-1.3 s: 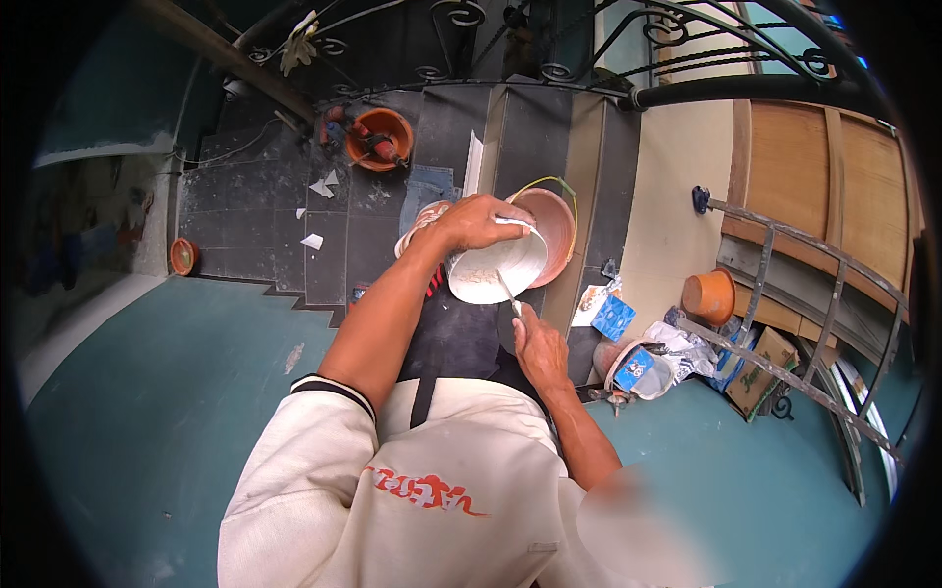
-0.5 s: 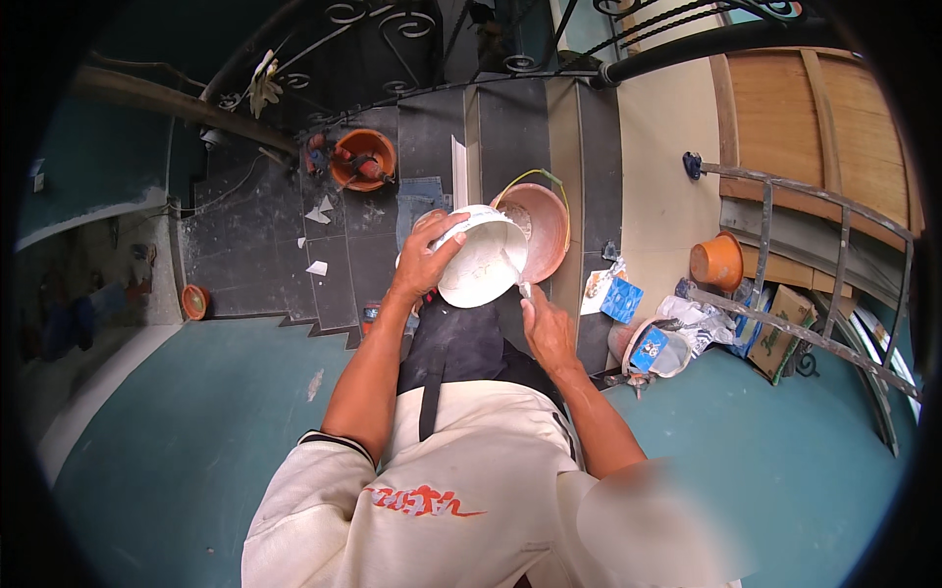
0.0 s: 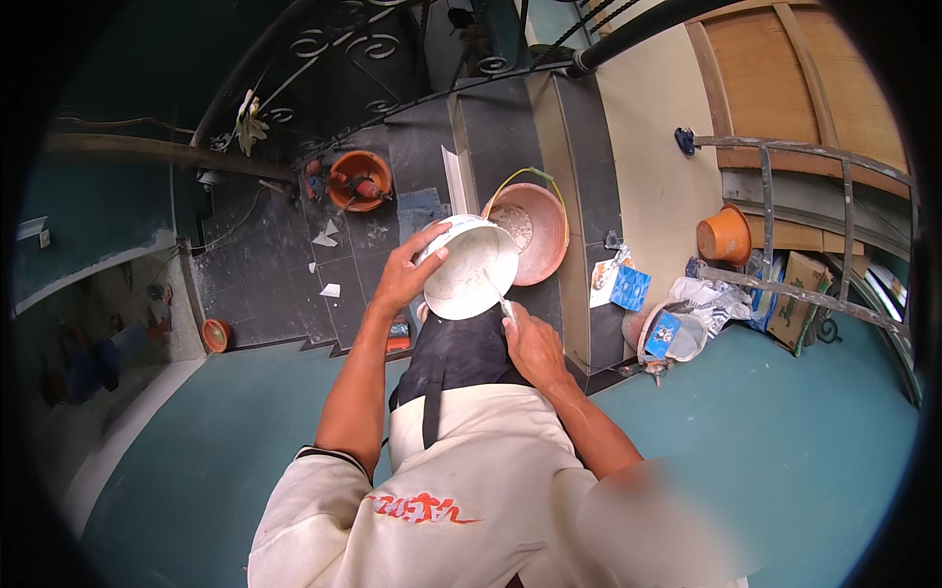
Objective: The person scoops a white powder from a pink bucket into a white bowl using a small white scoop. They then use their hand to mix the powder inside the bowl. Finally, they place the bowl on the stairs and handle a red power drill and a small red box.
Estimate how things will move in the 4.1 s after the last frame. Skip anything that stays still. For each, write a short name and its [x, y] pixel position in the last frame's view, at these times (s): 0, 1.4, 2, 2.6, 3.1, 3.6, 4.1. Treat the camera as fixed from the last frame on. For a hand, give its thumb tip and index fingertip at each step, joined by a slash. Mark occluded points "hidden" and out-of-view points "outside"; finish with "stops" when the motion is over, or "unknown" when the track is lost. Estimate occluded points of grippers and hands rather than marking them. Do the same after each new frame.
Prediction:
white plastic bowl: [469, 268] [468, 273] [472, 275] [473, 275] [476, 251] [531, 238] [516, 252]
narrow putty knife: [502, 300] [529, 285] [524, 293] [532, 296] [532, 292] [534, 286] [526, 257]
left hand: [449, 252]/[446, 223] [446, 275]/[439, 233] [451, 282]/[440, 235] [446, 279]/[443, 234] [467, 258]/[443, 225] [509, 271]/[532, 243] [499, 258]/[491, 225]
right hand: [508, 315]/[514, 296] [535, 311]/[538, 297] [531, 325]/[533, 315] [534, 317]/[538, 305] [542, 315]/[544, 301] [527, 297]/[523, 297] [516, 268]/[523, 258]

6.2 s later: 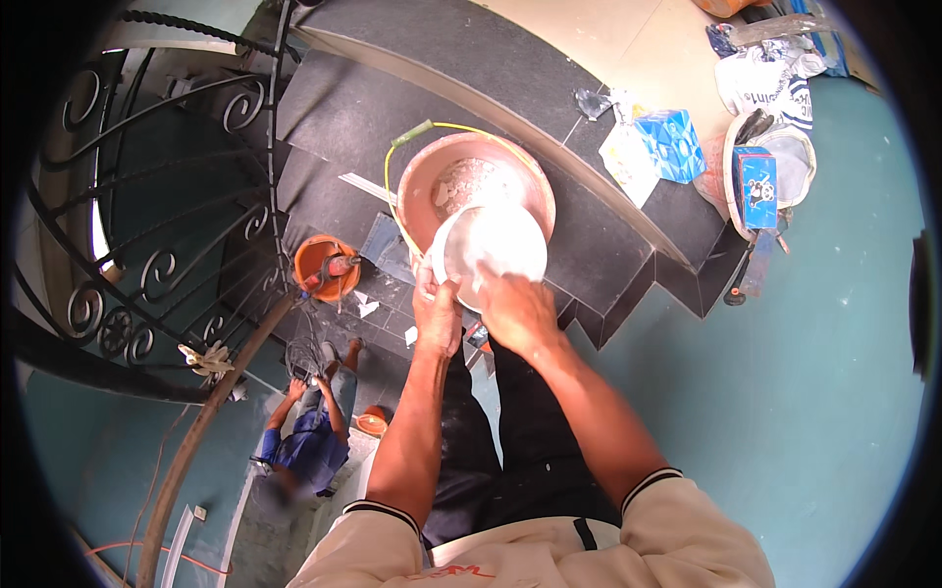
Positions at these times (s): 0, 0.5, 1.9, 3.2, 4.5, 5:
right hand: [484, 291]/[482, 267] [485, 279]/[483, 252] [484, 298]/[485, 280] [475, 280]/[474, 265] [477, 292]/[475, 277] [475, 309]/[470, 290]

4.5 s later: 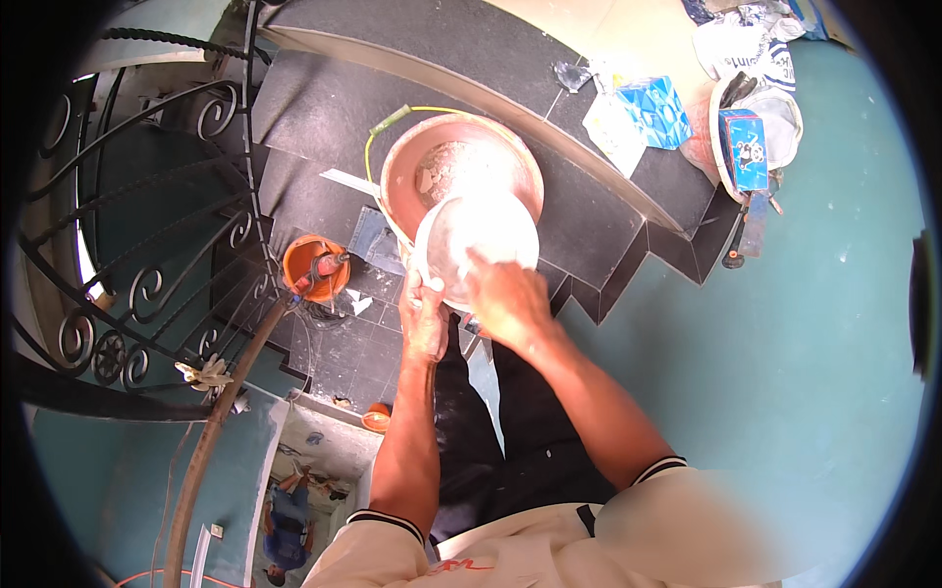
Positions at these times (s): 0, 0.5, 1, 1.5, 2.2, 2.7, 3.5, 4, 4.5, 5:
left hand: [438, 278]/[432, 248] [438, 277]/[426, 246] [438, 278]/[422, 252] [412, 247]/[426, 240] [444, 282]/[434, 259] [435, 283]/[430, 258] [430, 284]/[429, 259] [408, 274]/[421, 254] [441, 290]/[440, 263] [428, 271]/[428, 252]
right hand: [473, 280]/[469, 265] [472, 298]/[465, 279] [468, 283]/[466, 266] [465, 299]/[450, 277] [471, 272]/[471, 266] [472, 274]/[475, 267] [459, 276]/[457, 261] [484, 286]/[473, 271] [481, 276]/[470, 249] [468, 265]/[467, 243]

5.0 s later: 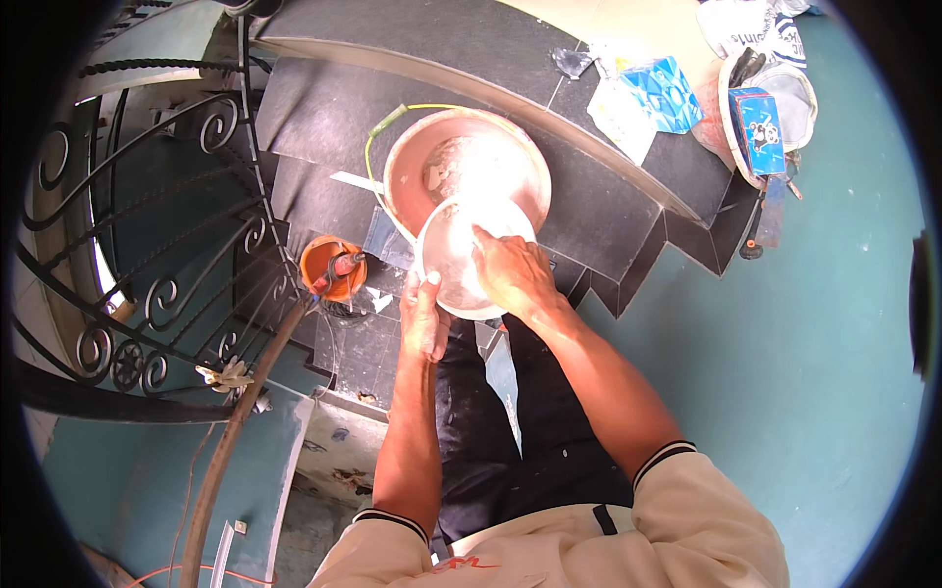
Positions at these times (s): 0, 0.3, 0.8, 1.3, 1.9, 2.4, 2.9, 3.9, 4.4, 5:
white plastic bowl: [474, 256] [472, 252] [475, 257] [467, 248] [457, 245] [474, 200] [454, 214] [467, 219] [466, 228] [443, 187]
narrow putty knife: hidden hidden hidden hidden hidden hidden [464, 227] [489, 229] [505, 207] [581, 201]
left hand: [434, 269]/[436, 250] [445, 276]/[433, 251] [451, 282]/[436, 256] [447, 278]/[430, 249] [444, 277]/[417, 248] [479, 258]/[484, 216] [440, 243]/[414, 216] [447, 262]/[419, 225] [451, 268]/[417, 230] [473, 231]/[407, 206]
right hand: [474, 262]/[473, 239] [479, 270]/[478, 250] [479, 261]/[481, 246] [476, 252]/[480, 240] [479, 244]/[482, 235] [514, 259]/[523, 248] [495, 258]/[481, 228] [495, 276]/[494, 242] [509, 245]/[505, 213] [533, 243]/[538, 233]

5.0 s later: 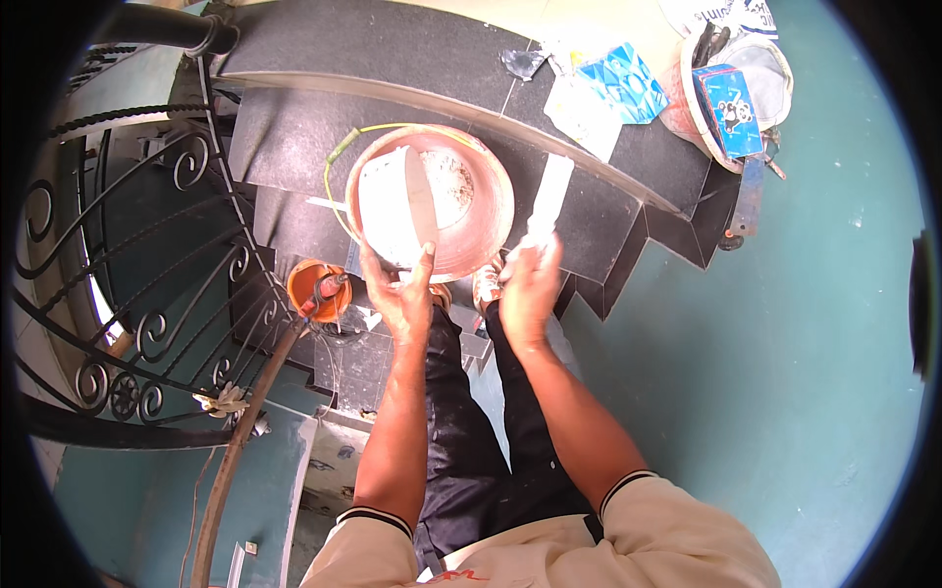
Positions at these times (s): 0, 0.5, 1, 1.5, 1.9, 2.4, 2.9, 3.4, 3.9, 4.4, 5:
white plastic bowl: [399, 207] [402, 212] [379, 215] [412, 208] [417, 206] [415, 200] [396, 199] [399, 96] outside stops
narrow putty knife: [546, 206] [474, 222] [502, 201] [529, 210] [602, 199] [488, 204] [484, 225] [523, 264] [587, 254] [590, 256] [594, 223]
wide putty knife with plaster-covered handle: [561, 63] [561, 63] [561, 63] [561, 63] [561, 63] [561, 63] [561, 63] [561, 63] [554, 79] [481, 51] [431, 7]
left hand: [433, 248]/[368, 228] [424, 248]/[367, 227] [409, 257]/[347, 238] [435, 264]/[397, 219] [435, 272]/[433, 221] [427, 255]/[405, 208] [400, 235]/[361, 207] [350, 128]/[345, 120] [575, 117]/[537, 104] [490, 80]/[490, 71] [560, 125]/[535, 107]
right hand: [498, 254]/[505, 243] [472, 268]/[480, 257] [483, 266]/[494, 244] [509, 257]/[513, 251] [532, 225]/[530, 230] [502, 235]/[507, 238] [481, 281]/[498, 260] [522, 287]/[533, 274] [563, 278]/[568, 283] [567, 273]/[570, 280] [574, 244]/[572, 250]

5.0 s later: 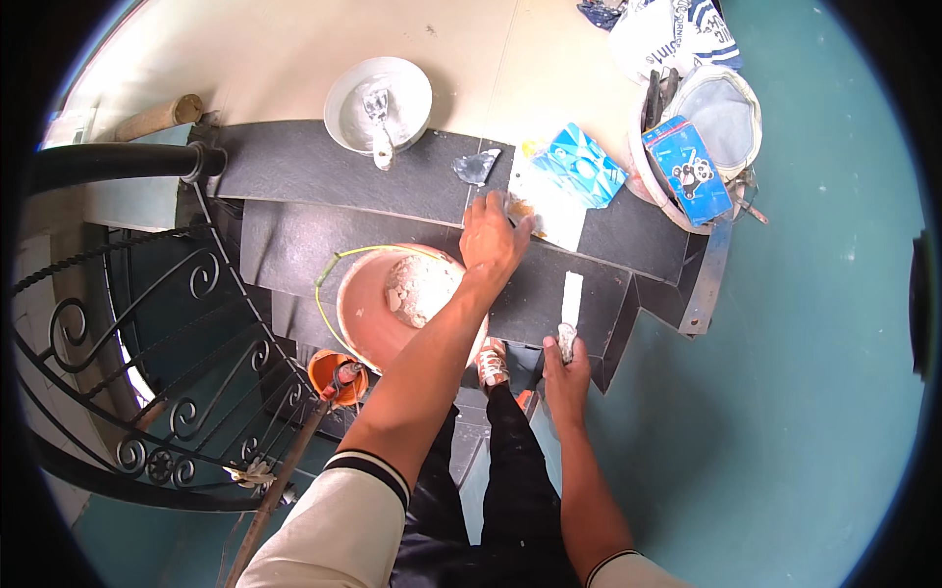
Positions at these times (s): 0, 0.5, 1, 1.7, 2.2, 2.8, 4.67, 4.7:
narrow putty knife: [570, 313] [592, 227] [603, 219] [461, 335] [421, 261] [366, 110] [378, 85] [378, 85]
flat white scraper plate with orange patches: [546, 201] [553, 196] [564, 198] [410, 343] [372, 337] [328, 323] [240, 84] [238, 79]
blue patterned packet: [580, 166] [580, 166] [584, 162] [566, 181] stops
left hand: [525, 220]/[500, 205] [534, 214]/[515, 200] [548, 215]/[527, 204] [401, 371]/[390, 349] [367, 379]/[360, 357] [313, 371]/[316, 354] [208, 137]/[220, 126] [207, 133]/[219, 122]
right hand: [550, 339]/[552, 341] [568, 243]/[577, 239] [583, 233]/[593, 233] [485, 364]/[495, 349] [466, 300]/[481, 277] [436, 128]/[464, 126] outside outside

